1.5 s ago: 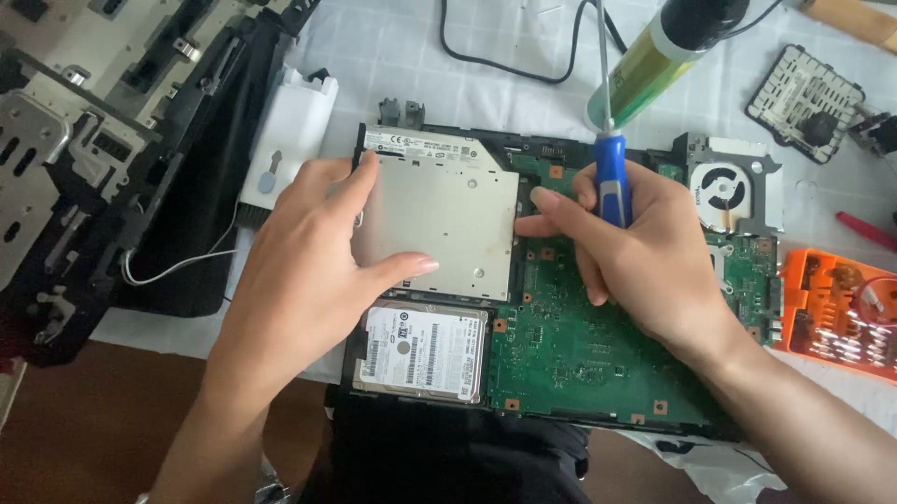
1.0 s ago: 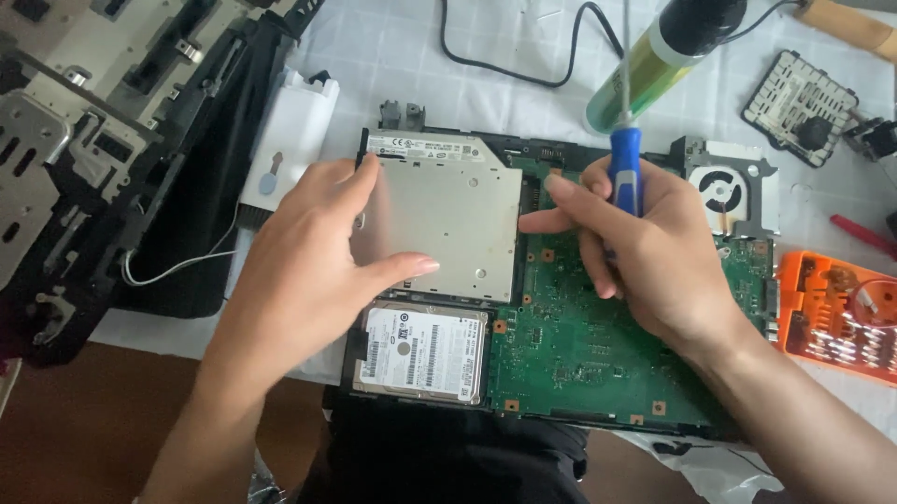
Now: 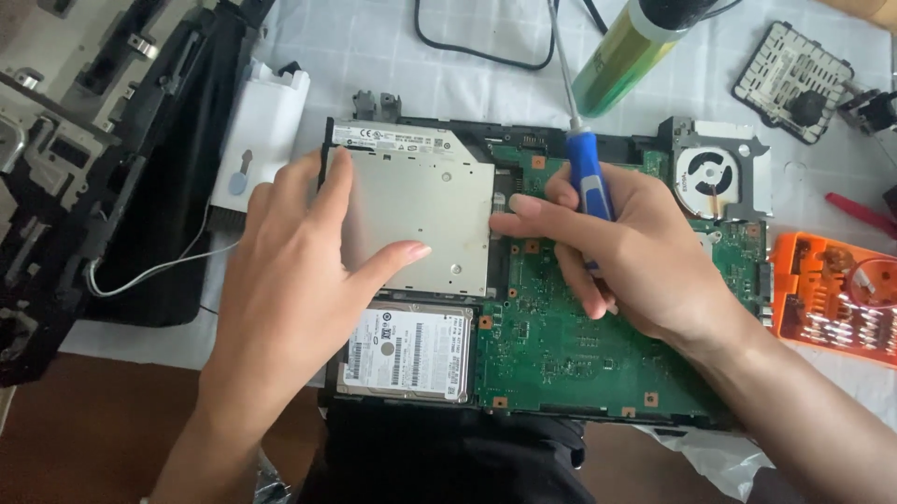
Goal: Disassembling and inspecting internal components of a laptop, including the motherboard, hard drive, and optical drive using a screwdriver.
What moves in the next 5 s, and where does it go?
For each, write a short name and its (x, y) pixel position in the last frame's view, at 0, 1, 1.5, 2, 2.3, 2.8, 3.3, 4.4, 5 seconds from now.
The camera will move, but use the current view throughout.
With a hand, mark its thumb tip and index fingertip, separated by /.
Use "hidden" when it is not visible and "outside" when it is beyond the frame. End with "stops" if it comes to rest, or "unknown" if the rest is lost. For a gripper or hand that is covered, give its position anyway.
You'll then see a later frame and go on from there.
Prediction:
blue-handled screwdriver: (582, 144) (580, 140) (567, 141) (587, 128) (586, 122) (587, 116) (573, 116) (577, 133) (591, 136)
silver optical drive: (412, 210) (426, 211) (423, 209) (424, 209) (428, 210) (435, 209) (434, 204) (434, 217) (434, 217)
left hand: (420, 250)/(345, 154) (403, 254)/(352, 146) (396, 247)/(339, 133) (396, 246)/(343, 149) (402, 244)/(354, 172) (458, 245)/(462, 157) (470, 244)/(473, 161) (452, 319)/(428, 191) (454, 337)/(432, 209)
right hand: (519, 206)/(572, 226) (514, 203)/(560, 227) (511, 203)/(556, 223) (520, 181)/(564, 209) (521, 175)/(565, 198) (521, 168)/(580, 200) (514, 156)/(555, 209) (514, 172)/(557, 225) (543, 167)/(572, 200)

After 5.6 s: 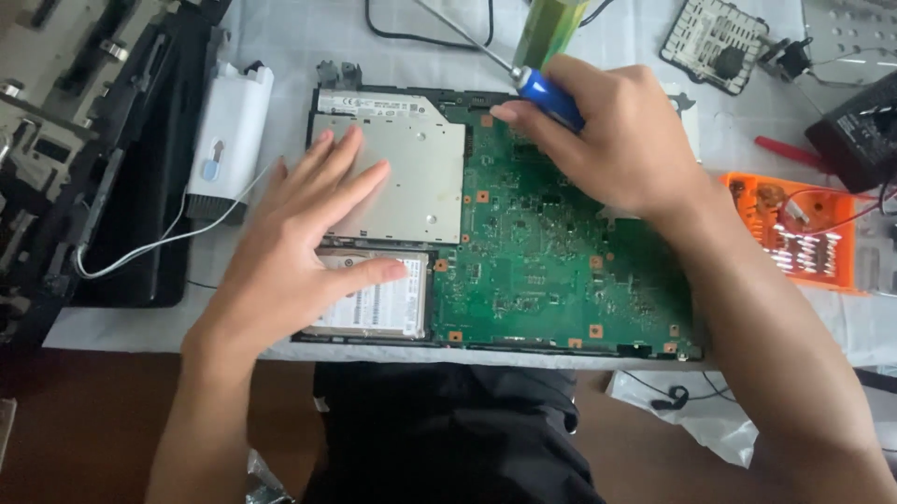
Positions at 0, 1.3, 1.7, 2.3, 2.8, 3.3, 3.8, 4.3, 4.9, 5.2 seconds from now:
blue-handled screwdriver: (530, 84) (716, 158) (735, 142) (728, 77) (665, 122) outside outside outside (665, 1) (778, 85)
left hand: (402, 274)/(388, 161) (347, 257)/(292, 203) (329, 243)/(298, 215) (519, 286)/(516, 139) (531, 200)/(533, 124) (629, 93)/(639, 88) (625, 90)/(630, 92) (612, 93)/(618, 98) (580, 98)/(572, 107) (610, 121)/(642, 85)
right hand: (505, 113)/(564, 118) (679, 155)/(662, 171) (686, 148)/(677, 173) (718, 108)/(707, 98) (655, 158)/(672, 115) (680, 25)/outside (657, 14)/outside (652, 18)/outside (611, 17)/(695, 31) outside

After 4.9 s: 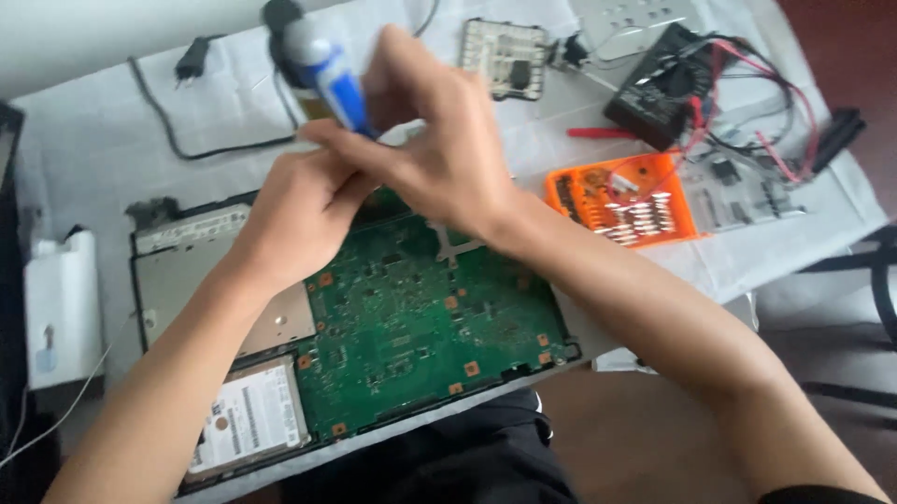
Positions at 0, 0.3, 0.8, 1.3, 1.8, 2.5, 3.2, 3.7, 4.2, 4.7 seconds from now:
blue-handled screwdriver: (346, 101) (506, 116) (673, 133) (636, 172) (616, 166) (575, 186) (577, 182) (586, 183) (582, 185) (597, 166)
left hand: (373, 168)/(377, 174) (402, 181)/(415, 143) (398, 177)/(410, 147) (396, 178)/(408, 149) (395, 180)/(407, 152) (399, 179)/(412, 152) stops
right hand: (306, 130)/(390, 112) (597, 36)/(610, 54) (623, 139)/(670, 160) (597, 181)/(648, 207) (579, 169)/(599, 213) (560, 186)/(607, 208) (574, 186)/(606, 208) (556, 187)/(620, 207) (576, 184)/(618, 209) (561, 170)/(623, 198)

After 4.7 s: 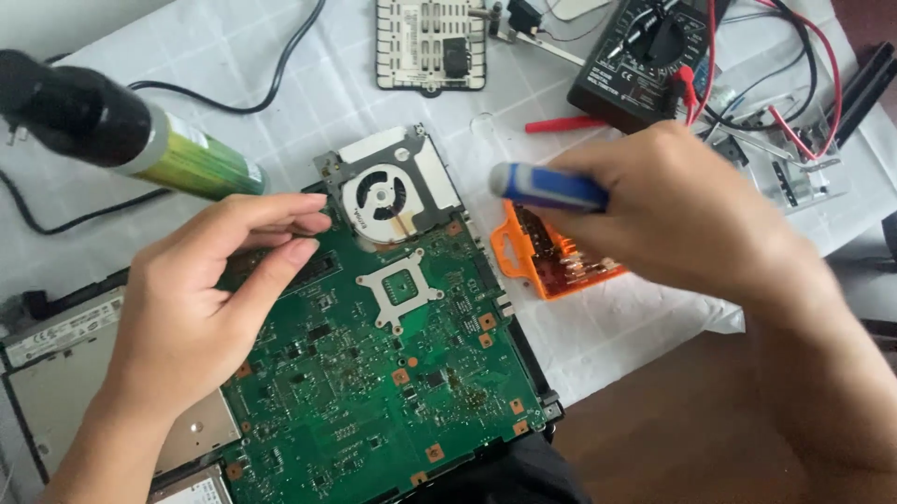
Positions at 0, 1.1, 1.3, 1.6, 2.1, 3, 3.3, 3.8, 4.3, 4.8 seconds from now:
blue-handled screwdriver: (561, 189) (506, 210) (503, 225) (495, 250) (500, 257) (541, 56) (496, 97) (528, 86) (514, 92) (500, 96)
left hand: (306, 247)/(317, 207) (401, 404)/(423, 310) (396, 403)/(421, 318) (395, 405)/(423, 316) (394, 405)/(420, 319) (383, 383)/(412, 314) (447, 254)/(446, 236) (465, 221)/(462, 209) (458, 217)/(456, 211) (449, 225)/(444, 217)
right hand: (516, 199)/(598, 226) (497, 227)/(488, 226) (498, 228)/(475, 227) (486, 242)/(465, 220) (499, 251)/(461, 225) (497, 71)/(508, 142) (479, 20)/(467, 91) (507, 39)/(484, 104) (477, 52)/(480, 113) (493, 118)/(458, 140)

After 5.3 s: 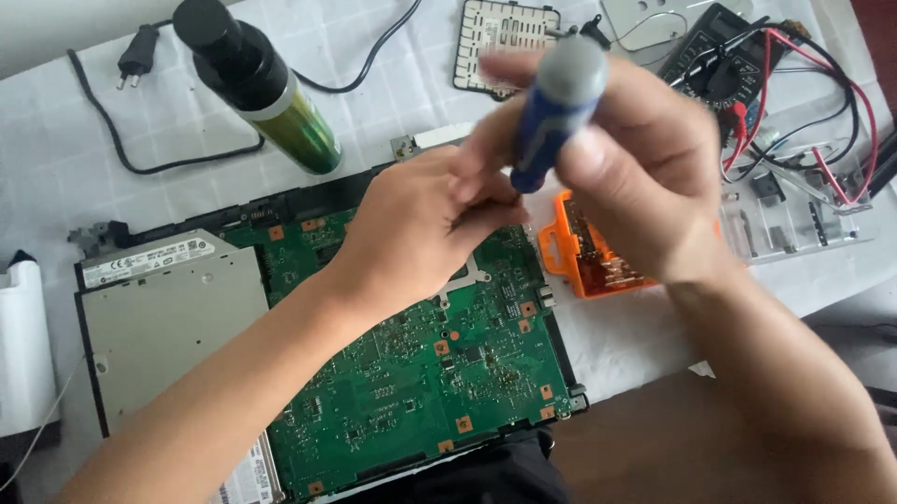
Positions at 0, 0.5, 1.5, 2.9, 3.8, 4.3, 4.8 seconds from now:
blue-handled screwdriver: (544, 133) (531, 126) (575, 99) (560, 97) (601, 131) (611, 120) (553, 126)
left hand: (526, 216)/(509, 216) (521, 208)/(527, 198) (564, 190)/(550, 131) (647, 173)/(592, 146) (655, 136)/(672, 120) (660, 200)/(628, 182) (652, 213)/(648, 193)
right hand: (572, 154)/(499, 59) (589, 171)/(530, 45) (613, 110)/outside (557, 81)/(642, 33) (591, 81)/(679, 56) unknown

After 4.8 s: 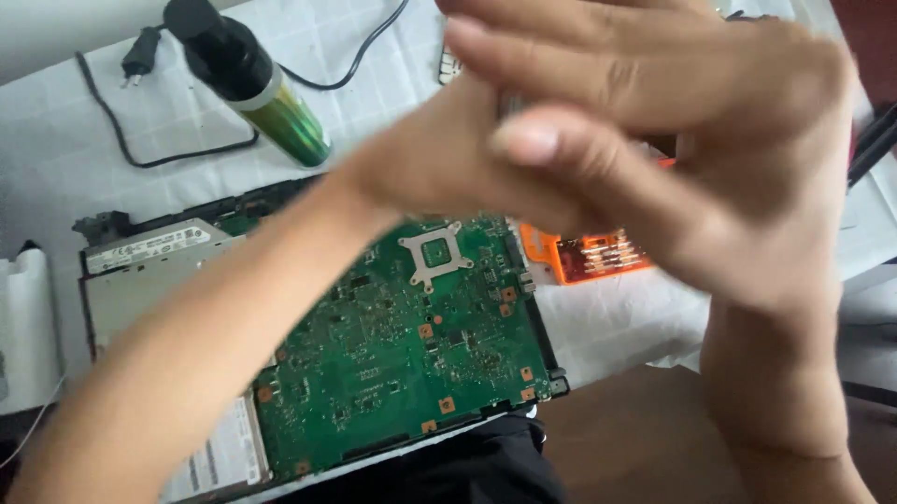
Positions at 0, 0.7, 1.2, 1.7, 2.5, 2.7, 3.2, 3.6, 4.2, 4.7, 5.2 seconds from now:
blue-handled screwdriver: (513, 109) (524, 100) (513, 71) (531, 88) (487, 73) (515, 87) (500, 95) (487, 101) (510, 83) (512, 108) (218, 274)
left hand: (608, 190)/(603, 170) (581, 185)/(573, 169) (589, 174)/(549, 169) (596, 126)/(598, 120) (574, 138)/(550, 126) (601, 150)/(605, 140) (582, 163)/(598, 115) (572, 106)/(560, 126) (568, 104)/(581, 109) (582, 177)/(567, 166) (351, 291)/(241, 322)
right hand: (586, 83)/(653, 58) (551, 78)/(612, 52) (552, 90)/(605, 67) (530, 115)/(575, 95) (539, 89)/(582, 66) (525, 77)/(566, 55) (535, 97)/(569, 80) (543, 108)/(575, 92) (525, 106)/(551, 89) (483, 86)/(507, 57) (492, 229)/(493, 195)

